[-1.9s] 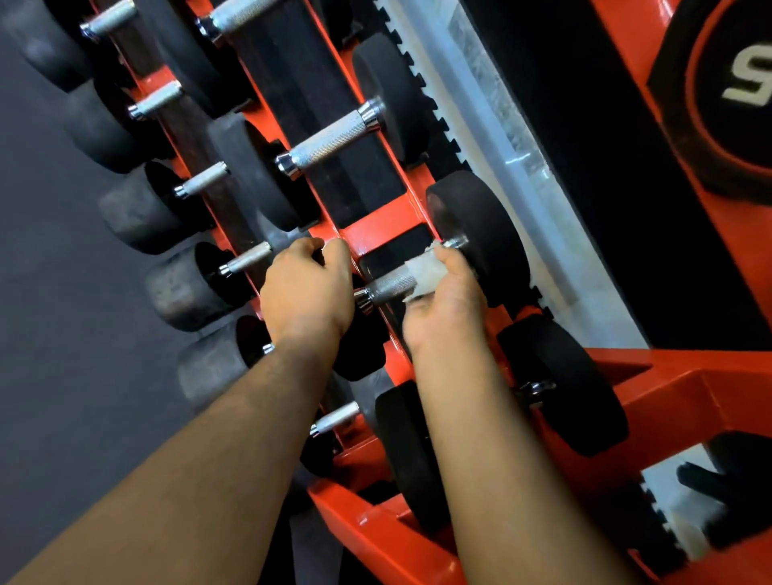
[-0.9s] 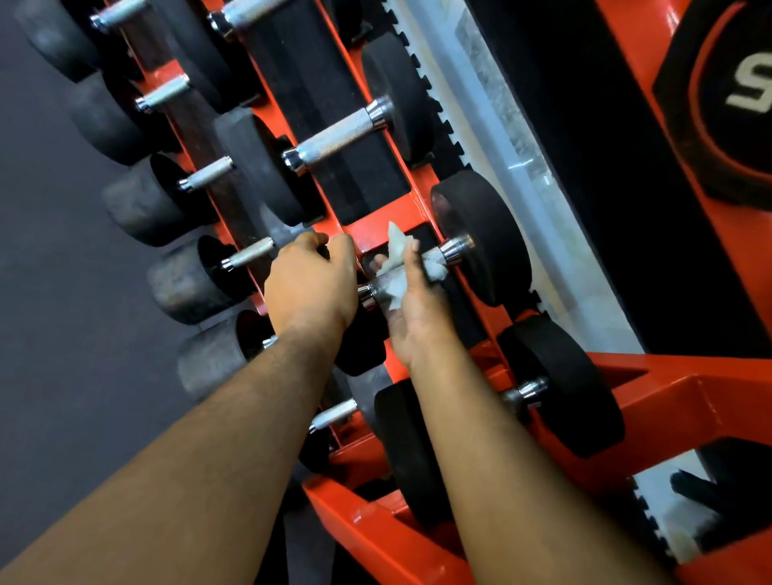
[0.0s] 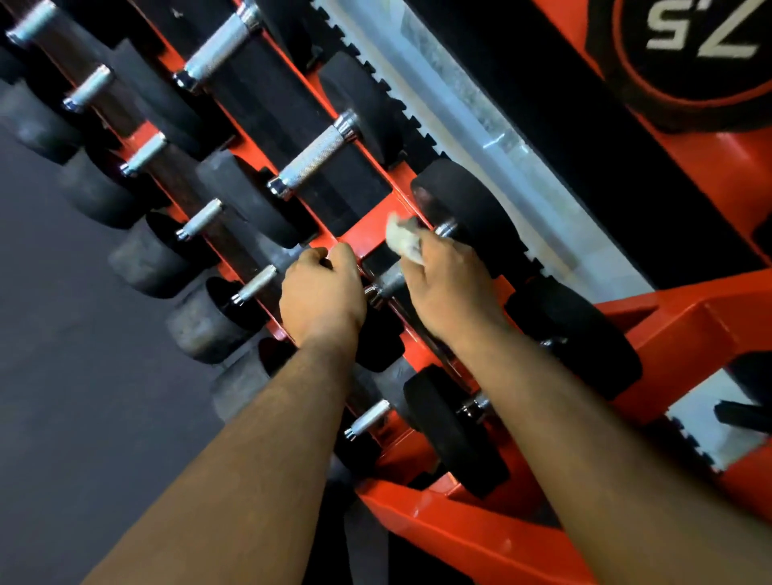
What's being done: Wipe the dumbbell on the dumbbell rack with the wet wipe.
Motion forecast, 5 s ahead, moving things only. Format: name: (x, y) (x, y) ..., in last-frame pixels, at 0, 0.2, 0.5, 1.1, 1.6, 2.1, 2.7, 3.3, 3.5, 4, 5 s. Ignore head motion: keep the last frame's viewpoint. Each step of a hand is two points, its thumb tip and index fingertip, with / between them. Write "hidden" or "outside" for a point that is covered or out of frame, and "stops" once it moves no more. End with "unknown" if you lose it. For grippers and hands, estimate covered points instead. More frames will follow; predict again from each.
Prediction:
white wet wipe: (404, 241) (376, 283) (381, 282) (315, 179) hidden hidden hidden hidden hidden (286, 154) (318, 142)
left hand: (331, 244)/(341, 267) (330, 246)/(340, 273) (328, 244)/(337, 259) (239, 211)/(230, 212) (220, 136)/(243, 152) (227, 131)/(244, 154) stops
right hand: (407, 252)/(404, 235) (395, 275)/(373, 255) (412, 324)/(366, 294) (343, 198)/(316, 161) (296, 184)/(294, 184) (267, 183)/(241, 144) (283, 180)/(282, 182) (306, 185)/(296, 177) (285, 167)/(284, 179) (316, 169)/(298, 152) (316, 116)/(309, 114)

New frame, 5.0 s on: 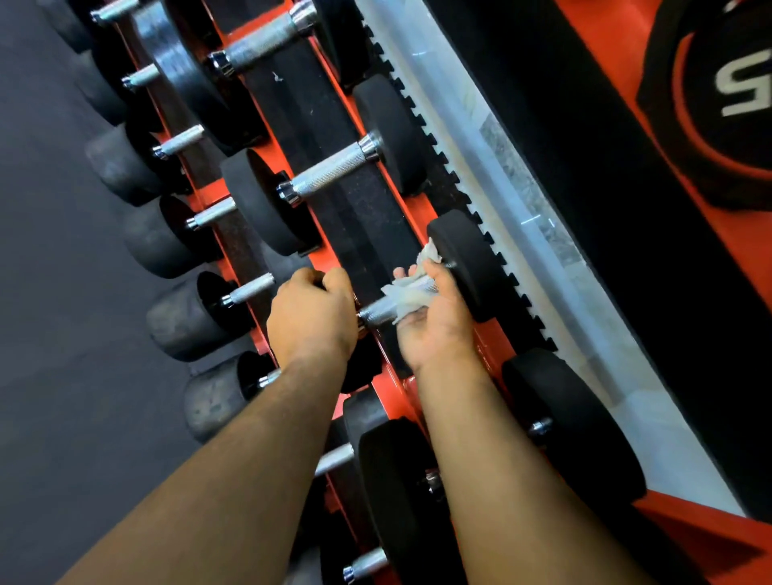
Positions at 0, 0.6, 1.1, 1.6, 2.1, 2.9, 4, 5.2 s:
white wet wipe: (413, 291) (413, 292) (404, 321) (389, 302) (376, 341) hidden (395, 284) hidden
left hand: (325, 273)/(333, 295) (324, 272)/(334, 293) (325, 275)/(335, 293) (324, 273)/(335, 294) (325, 270)/(335, 293) (326, 269)/(335, 288) (322, 270)/(333, 291) (260, 122)/(275, 156)
right hand: (418, 265)/(411, 261) (411, 272)/(413, 270) (401, 293)/(403, 290) (387, 277)/(375, 283) (354, 344)/(346, 326) (368, 330)/(354, 305) (426, 321)/(401, 269) (293, 182)/(292, 192)

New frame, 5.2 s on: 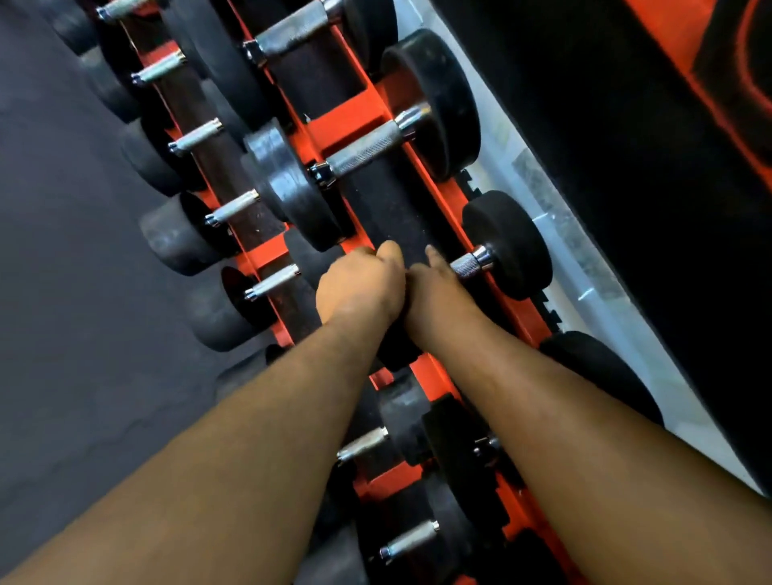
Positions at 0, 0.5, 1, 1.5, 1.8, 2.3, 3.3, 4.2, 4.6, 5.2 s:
white wet wipe: hidden hidden hidden (428, 258) hidden hidden (459, 267) (456, 289) (452, 270) (442, 285)
right hand: (402, 294)/(392, 295) (416, 298)/(405, 297) (437, 305)/(426, 273) (448, 301)/(447, 261) (428, 272)/(424, 244) (457, 273)/(440, 255) (468, 267)/(469, 259) (463, 265)/(453, 261) (457, 254)/(446, 261) (454, 262)/(430, 267)

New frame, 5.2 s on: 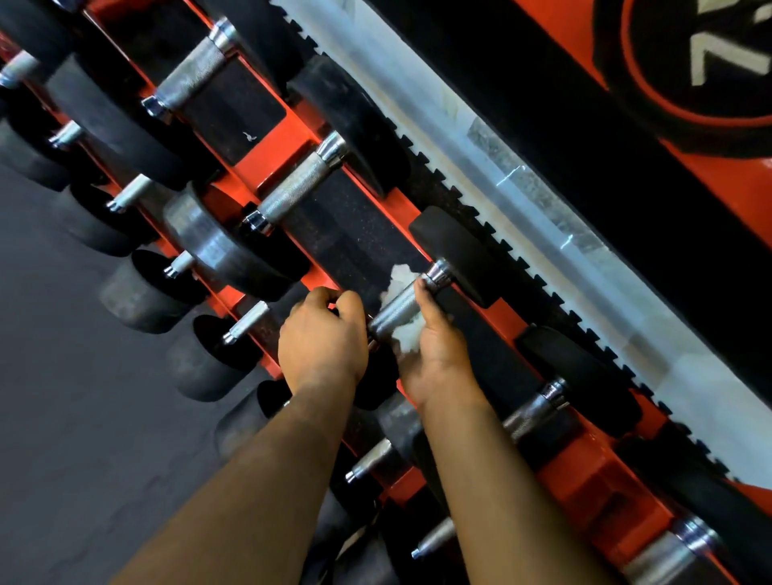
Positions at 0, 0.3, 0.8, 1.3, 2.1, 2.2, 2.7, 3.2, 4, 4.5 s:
white wet wipe: (404, 309) (399, 314) (385, 323) (388, 359) hidden hidden hidden (388, 294) hidden hidden
left hand: (336, 296)/(345, 302) (335, 294)/(343, 304) (336, 294)/(344, 307) (331, 289)/(342, 306) (332, 291)/(342, 299) (332, 287)/(340, 299) (337, 293)/(342, 295) (337, 304)/(335, 293) (198, 169)/(214, 184) (195, 162)/(209, 174)
right hand: (409, 285)/(390, 291) (408, 292)/(394, 296) (384, 285)/(375, 300) (369, 362)/(360, 365) (369, 336)/(357, 321) (370, 331)/(359, 318) (393, 334)/(369, 320) (408, 358)/(399, 298) (267, 216)/(269, 223) (262, 210)/(263, 211)

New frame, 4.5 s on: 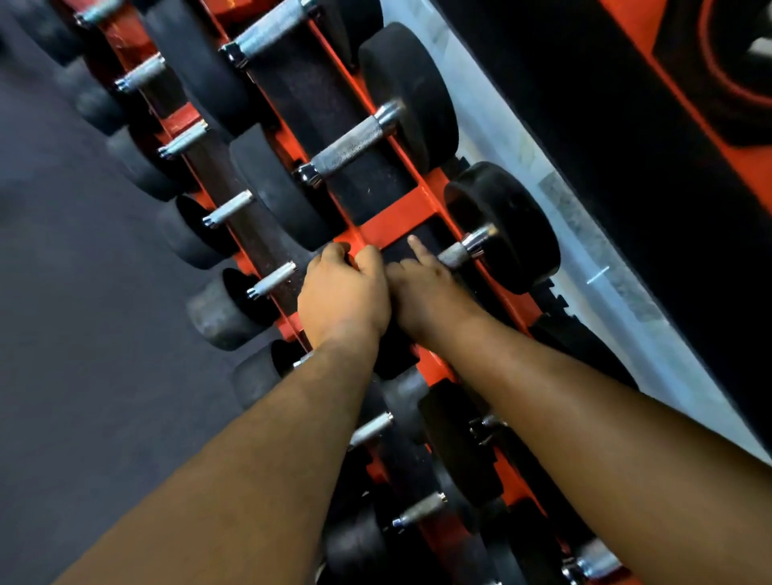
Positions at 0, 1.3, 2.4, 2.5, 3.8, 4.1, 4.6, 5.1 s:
white wet wipe: hidden hidden (445, 251) (444, 252) (433, 265) (420, 277) (421, 272) (410, 288)
left hand: (358, 247)/(353, 247) (357, 246)/(355, 246) (359, 248)/(362, 248) (356, 249)/(362, 246) (359, 249)/(365, 245) (357, 251)/(362, 244) (360, 251)/(370, 251) (359, 247)/(360, 249)
right hand: (395, 287)/(386, 279) (436, 295)/(431, 269) (447, 242)/(443, 231) (448, 226)/(442, 223) (426, 233)/(429, 232) (423, 255)/(435, 254) (419, 262)/(421, 262) (401, 278)/(398, 287)

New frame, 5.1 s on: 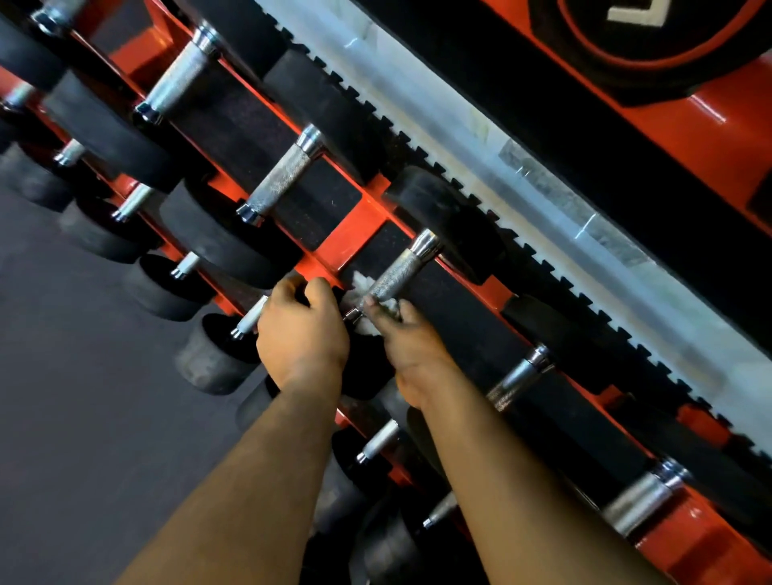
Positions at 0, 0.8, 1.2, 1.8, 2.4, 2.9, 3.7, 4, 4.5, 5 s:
white wet wipe: (370, 304) (357, 294) (364, 292) (234, 171) (259, 179) (256, 181) hidden hidden hidden hidden
left hand: (305, 280)/(311, 279) (303, 281)/(307, 287) (309, 274)/(308, 277) (180, 158)/(195, 177) (192, 160)/(211, 178) (189, 153)/(190, 157) (191, 158)/(211, 171) stops
right hand: (357, 298)/(361, 304) (391, 343)/(345, 318) (397, 320)/(372, 290) (266, 222)/(239, 192) (284, 236)/(258, 204) (287, 229)/(278, 210) (250, 204)/(252, 211) (264, 210)/(255, 201) (280, 202)/(274, 192) (276, 176)/(273, 174)

